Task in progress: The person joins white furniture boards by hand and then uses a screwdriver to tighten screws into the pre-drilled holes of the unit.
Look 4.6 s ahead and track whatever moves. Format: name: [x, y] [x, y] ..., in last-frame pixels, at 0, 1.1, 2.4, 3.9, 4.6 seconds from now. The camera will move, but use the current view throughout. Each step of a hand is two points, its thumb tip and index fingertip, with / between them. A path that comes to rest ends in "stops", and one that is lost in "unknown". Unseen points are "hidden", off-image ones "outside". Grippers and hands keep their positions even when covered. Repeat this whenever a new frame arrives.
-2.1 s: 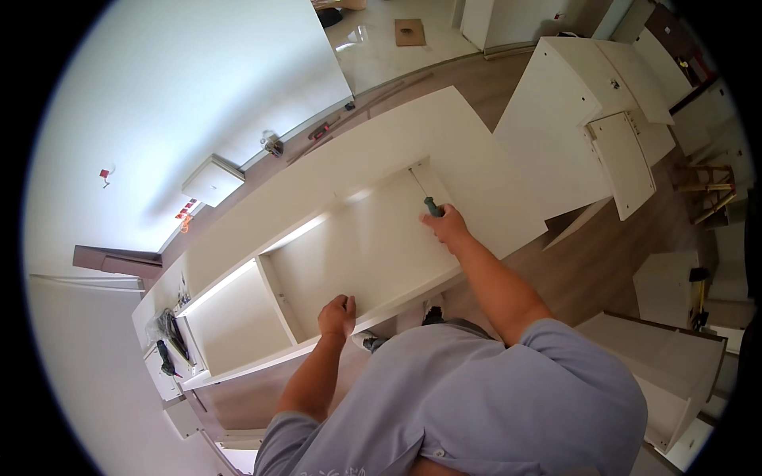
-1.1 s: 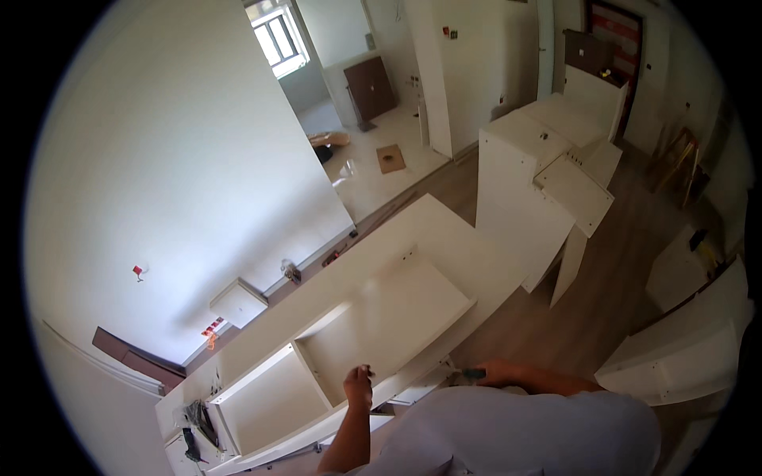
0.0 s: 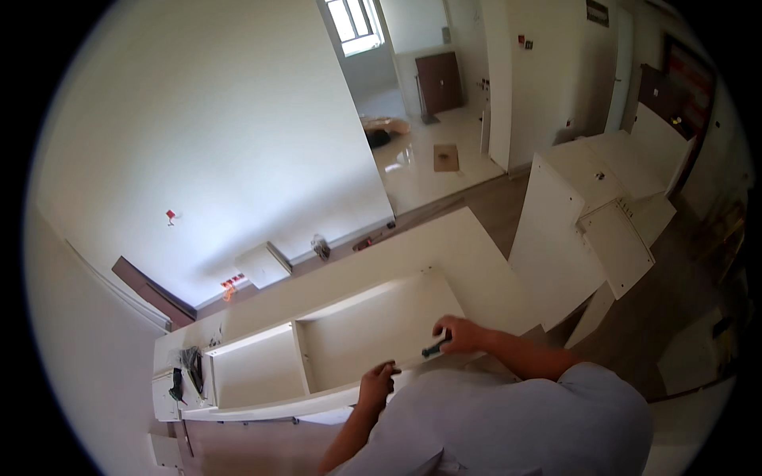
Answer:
green-handled screwdriver: [430, 351] [442, 313] [447, 315] [479, 306] [365, 430]
left hand: [389, 365]/[394, 362] [404, 360]/[402, 367] [404, 360]/[401, 367] [382, 430]/[382, 424] outside
right hand: [441, 348]/[436, 335] [429, 302]/[423, 297] [431, 301]/[431, 297] [471, 278]/[472, 279] [336, 409]/[338, 408]

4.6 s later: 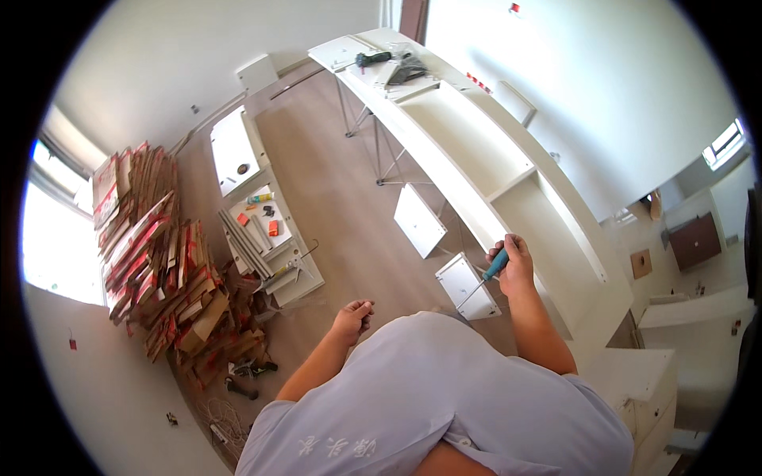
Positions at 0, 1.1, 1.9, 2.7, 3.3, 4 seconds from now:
green-handled screwdriver: [491, 271] [493, 160] [514, 169] [502, 154] [468, 159] hidden
left hand: [367, 301]/[372, 305] [446, 177]/[447, 180] [475, 175]/[475, 179] [486, 199]/[485, 199] [440, 137]/[437, 139] [439, 136]/[437, 137]
right hand: [509, 238]/[507, 239] [516, 145]/[515, 145] [537, 163]/[539, 170] [504, 146]/[508, 138] [461, 169]/[459, 163] [457, 172]/[456, 173]

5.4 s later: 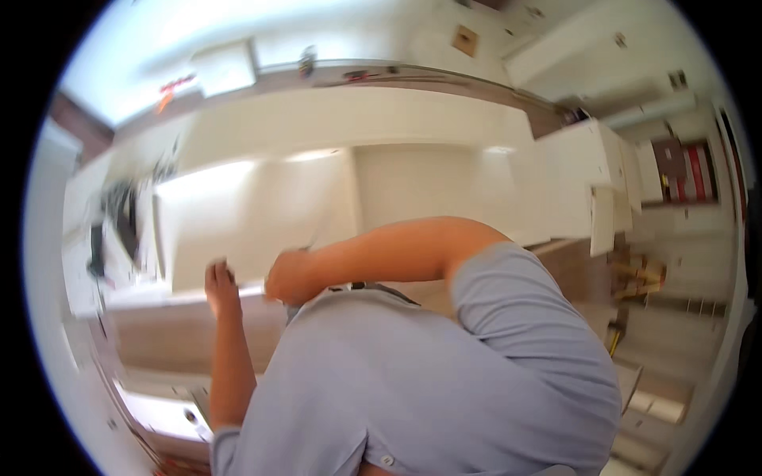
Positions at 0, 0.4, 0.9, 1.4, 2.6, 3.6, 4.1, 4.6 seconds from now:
green-handled screwdriver: [307, 249] [338, 242] [416, 267] [520, 285] [276, 301] [312, 186] [308, 175] [304, 170]
left hand: [222, 262]/[226, 262] [231, 298]/[236, 296] [276, 282]/[279, 280] [231, 271]/[234, 267] [221, 267]/[225, 261] [199, 276]/[198, 279] [198, 277]/[197, 281] [198, 281]/[197, 285]
right hand: [286, 291]/[285, 287] [316, 292]/[313, 289] [429, 246]/[427, 239] [539, 296]/[536, 291] [291, 324]/[283, 301] [294, 186]/[299, 190] [291, 163]/[298, 177] [328, 164]/[310, 165]

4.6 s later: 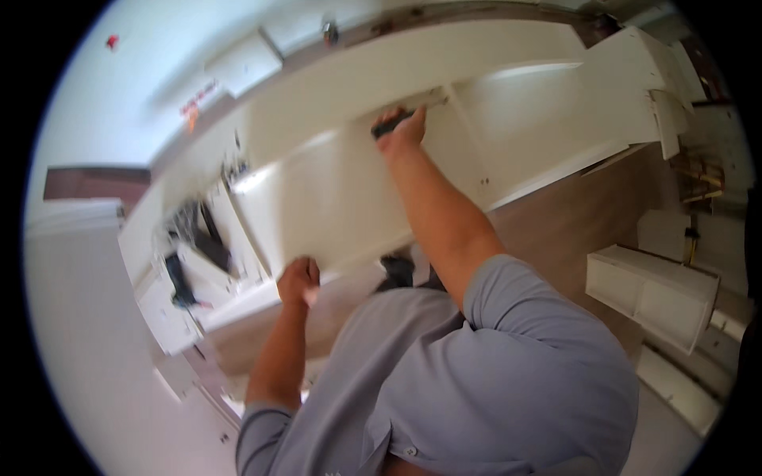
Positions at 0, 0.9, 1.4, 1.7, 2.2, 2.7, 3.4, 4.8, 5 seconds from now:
green-handled screwdriver: [398, 119] [433, 173] [509, 216] [523, 207] [478, 198] [421, 183] [415, 136] [419, 141] [410, 136]
left hand: [312, 263]/[310, 269] [294, 260]/[289, 252] [444, 204]/[437, 194] [474, 198]/[468, 182] [427, 207]/[420, 191] [360, 224]/[350, 203] [336, 264]/[333, 264] [405, 144]/[403, 142] [393, 138]/[396, 144]
right hand: [422, 107]/[403, 112] [422, 162]/[417, 176] [522, 229]/[509, 210] [532, 217]/[519, 199] [487, 207]/[472, 190] [415, 185]/[411, 177] [418, 117]/[421, 121] [441, 131]/[454, 123] [465, 157]/[481, 131]

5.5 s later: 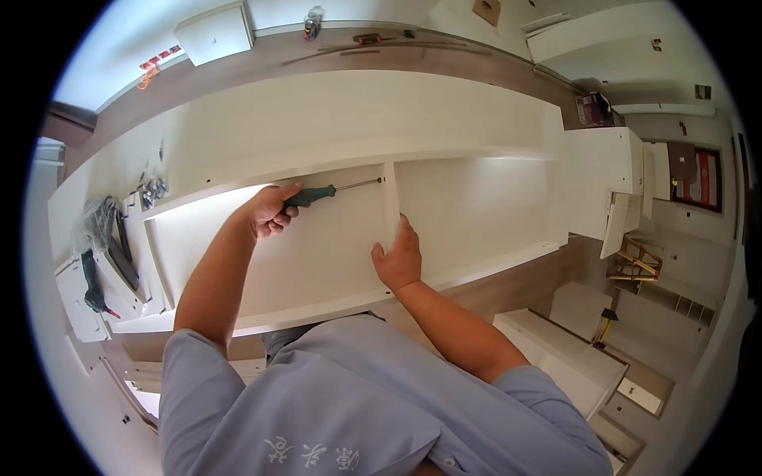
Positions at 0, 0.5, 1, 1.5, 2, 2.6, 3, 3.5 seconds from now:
green-handled screwdriver: [320, 193] [326, 189] [330, 186] [331, 187] [333, 190] [313, 240] [330, 286] [296, 314]
left hand: [301, 182]/[301, 205] [307, 203]/[309, 186] [314, 201]/[313, 186] [322, 205]/[316, 190] [327, 205]/[320, 194] [319, 263]/[306, 253] [264, 335]/[260, 301] [205, 392]/[203, 392]
right hand: [379, 246]/[401, 215] [380, 244]/[402, 213] [381, 240]/[406, 210] [380, 242]/[403, 212] [382, 241]/[405, 211] [384, 237]/[402, 212] [321, 279]/[310, 272] [287, 306]/[286, 302]

